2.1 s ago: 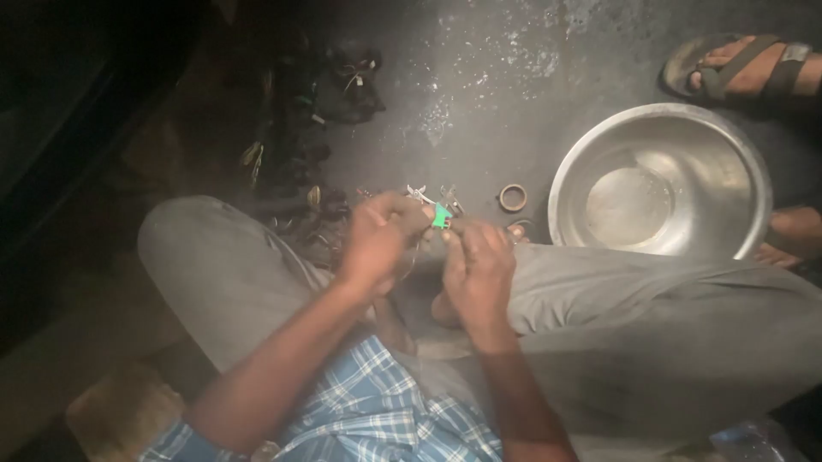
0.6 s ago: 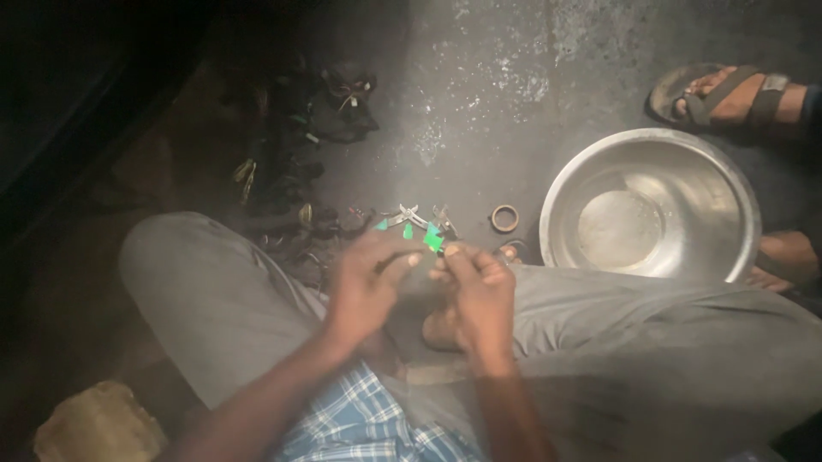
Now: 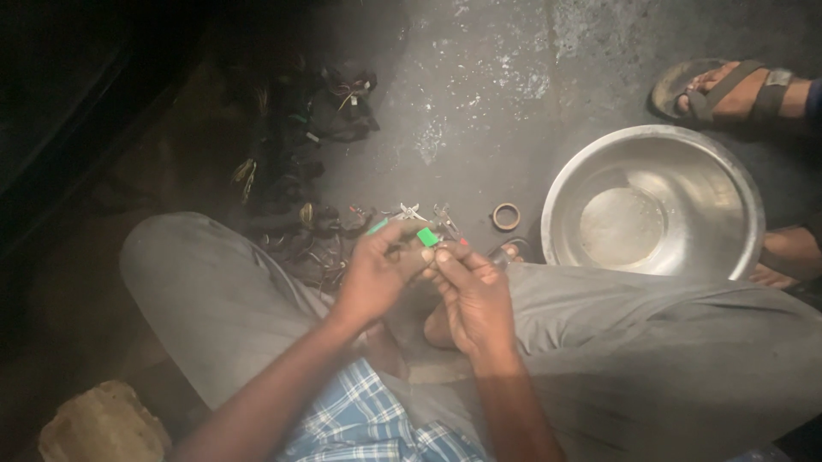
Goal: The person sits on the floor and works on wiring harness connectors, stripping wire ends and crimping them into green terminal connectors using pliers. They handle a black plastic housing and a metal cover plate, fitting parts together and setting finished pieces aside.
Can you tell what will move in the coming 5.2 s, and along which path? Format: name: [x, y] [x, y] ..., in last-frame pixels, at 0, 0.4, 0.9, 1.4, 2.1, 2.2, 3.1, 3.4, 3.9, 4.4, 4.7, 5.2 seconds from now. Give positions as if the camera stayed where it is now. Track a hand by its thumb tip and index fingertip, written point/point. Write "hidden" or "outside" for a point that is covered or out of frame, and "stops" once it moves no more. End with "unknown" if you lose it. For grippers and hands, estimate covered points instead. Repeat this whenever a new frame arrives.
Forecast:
green connector with wires and black housing: [428, 237] [425, 238] [426, 241] [434, 247] [429, 246] [429, 248] [446, 264] [439, 257] [444, 266] [445, 257] [447, 258] [451, 265]
left hand: [430, 253]/[432, 228] [428, 256]/[433, 233] [429, 257]/[432, 244] [429, 259]/[436, 242] [427, 266]/[435, 242] [426, 265]/[433, 243] [441, 277]/[445, 258] [434, 272]/[439, 250] [438, 279]/[442, 258] [439, 273]/[445, 254] [442, 276]/[448, 253] [443, 280]/[449, 259]
right hand: [443, 256]/[439, 248] [441, 256]/[434, 251] [439, 253]/[432, 253] [447, 258]/[441, 262] [447, 296]/[441, 259] [450, 295]/[447, 257] [457, 285]/[455, 278] [465, 284]/[472, 266] [453, 284]/[459, 279] [460, 291]/[462, 269] [458, 286]/[466, 270] [463, 294]/[458, 289]

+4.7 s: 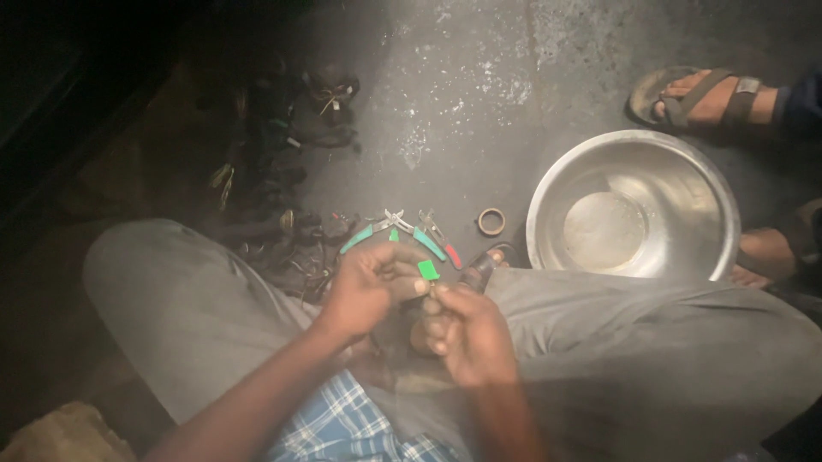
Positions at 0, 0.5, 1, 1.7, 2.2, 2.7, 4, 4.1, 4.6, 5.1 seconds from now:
green connector with wires and black housing: [428, 269] [431, 274] [426, 268] [426, 279] [427, 279] [427, 291] [416, 301] [412, 305] [402, 332] [412, 338]
left hand: [424, 287]/[429, 264] [425, 292]/[430, 270] [425, 290]/[432, 268] [427, 293]/[435, 270] [428, 288]/[434, 262] [424, 289]/[434, 272] [426, 278]/[430, 272] [423, 277]/[428, 272] [408, 284]/[412, 278] [424, 308]/[437, 298]
right hand: [439, 298]/[447, 281] [446, 305]/[440, 300] [439, 309]/[448, 285] [446, 302]/[449, 296] [445, 309]/[448, 289] [444, 296]/[442, 294] [439, 304]/[442, 293] [438, 306]/[443, 290] [430, 312]/[431, 301] [434, 320]/[430, 302]

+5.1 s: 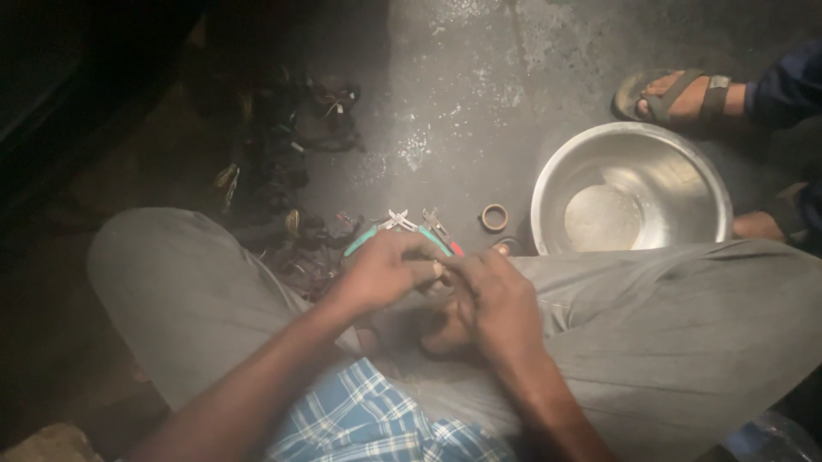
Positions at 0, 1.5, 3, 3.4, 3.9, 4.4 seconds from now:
green connector with wires and black housing: [439, 269] [420, 197] [444, 145] [444, 145] hidden hidden
roll of black tape: [493, 218] [491, 211] [469, 231] [505, 211] [508, 200] [468, 183]
strip of black tape: hidden hidden [437, 210] [440, 202] [472, 204] [441, 192]
left hand: [435, 274]/[446, 266] [411, 201]/[419, 196] [418, 167]/[421, 174] [396, 168]/[424, 159] [468, 195]/[473, 189] [434, 197]/[438, 190]
right hand: [449, 276]/[445, 256] [480, 216]/[487, 217] [464, 257]/[470, 272] [495, 226]/[510, 244] [484, 217]/[501, 220] [445, 196]/[466, 189]

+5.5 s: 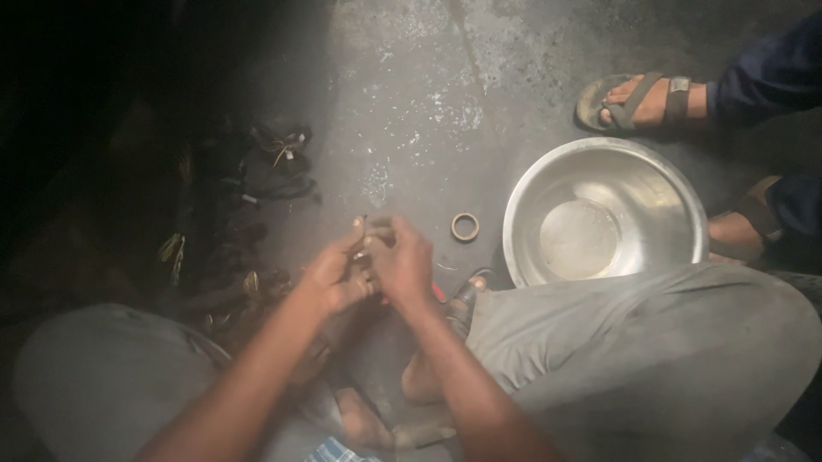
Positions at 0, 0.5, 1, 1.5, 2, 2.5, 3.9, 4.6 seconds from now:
green connector with wires and black housing: hidden [372, 236] [373, 268] [397, 280] [391, 284] [394, 291] [395, 301] [387, 290]
strip of black tape: [372, 234] [421, 278] [404, 271] stops
left hand: [361, 223]/[385, 232] [371, 244]/[379, 220] [373, 267]/[377, 257] [389, 286]/[397, 273] [384, 288]/[391, 264] [382, 294]/[389, 274] [386, 299]/[393, 295] [379, 287]/[389, 277]
right hand: [370, 242]/[377, 220] [431, 254]/[435, 237] [397, 301]/[392, 287] [413, 280]/[419, 275] [399, 284]/[417, 258] [397, 299]/[415, 261] [403, 302]/[407, 279] [396, 300]/[391, 292]

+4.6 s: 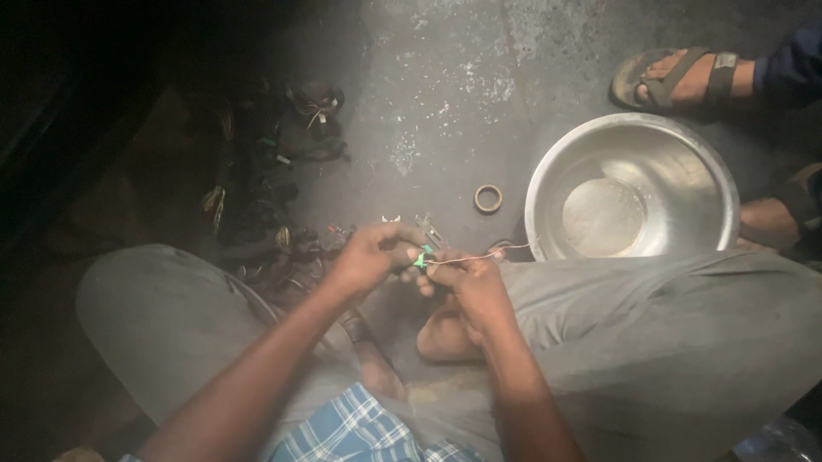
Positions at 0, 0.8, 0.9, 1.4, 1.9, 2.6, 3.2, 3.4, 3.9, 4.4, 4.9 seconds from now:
green connector with wires and black housing: [421, 261] [430, 262] [430, 262] [429, 264] [429, 260] [429, 268] [433, 267] [434, 265] [442, 266] [432, 269] [442, 283]
left hand: [414, 255]/[425, 247] [422, 259]/[425, 253] [423, 259]/[424, 253] [422, 264]/[429, 257] [422, 257]/[429, 251] [423, 263]/[425, 263] [429, 257]/[434, 259] [430, 269]/[439, 260] [428, 276]/[443, 256] [434, 258]/[438, 262] [439, 279]/[440, 288]
right hand: [431, 270]/[426, 262] [432, 272]/[436, 257] [432, 269]/[437, 255] [428, 279]/[426, 263] [437, 267]/[432, 260] [437, 268]/[453, 246] [440, 268]/[463, 246] [443, 271]/[455, 247] [465, 260]/[454, 262] [451, 266]/[452, 259] [448, 310]/[451, 276]

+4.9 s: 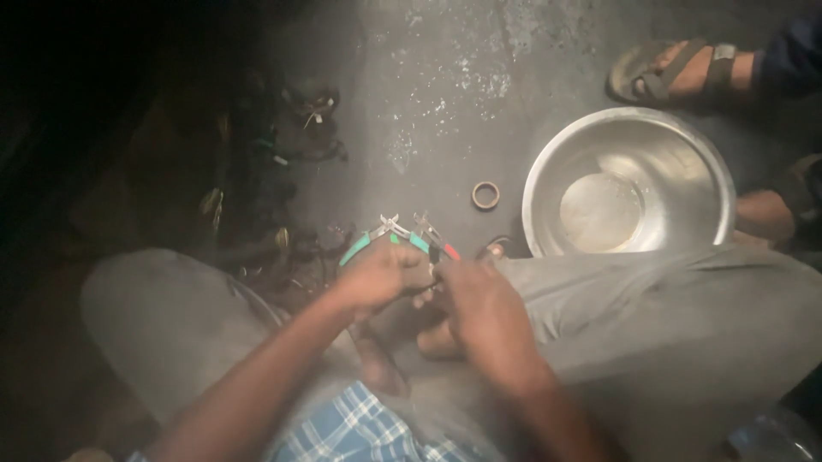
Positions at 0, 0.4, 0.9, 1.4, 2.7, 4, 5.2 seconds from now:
green connector with wires and black housing: [434, 280] [433, 275] [437, 275] [442, 268] [452, 285] [462, 294] [460, 296]
left hand: [432, 276]/[434, 285] [424, 271]/[433, 270] [436, 281]/[446, 269] [444, 275]/[452, 264] [450, 282]/[455, 264] [458, 296]/[455, 285] [459, 304]/[463, 295]
right hand: [440, 306]/[441, 273] [463, 293]/[447, 272] [455, 287]/[460, 273] [453, 289]/[466, 281] [458, 303]/[467, 293] [476, 307]/[479, 299] [487, 293]/[488, 280]

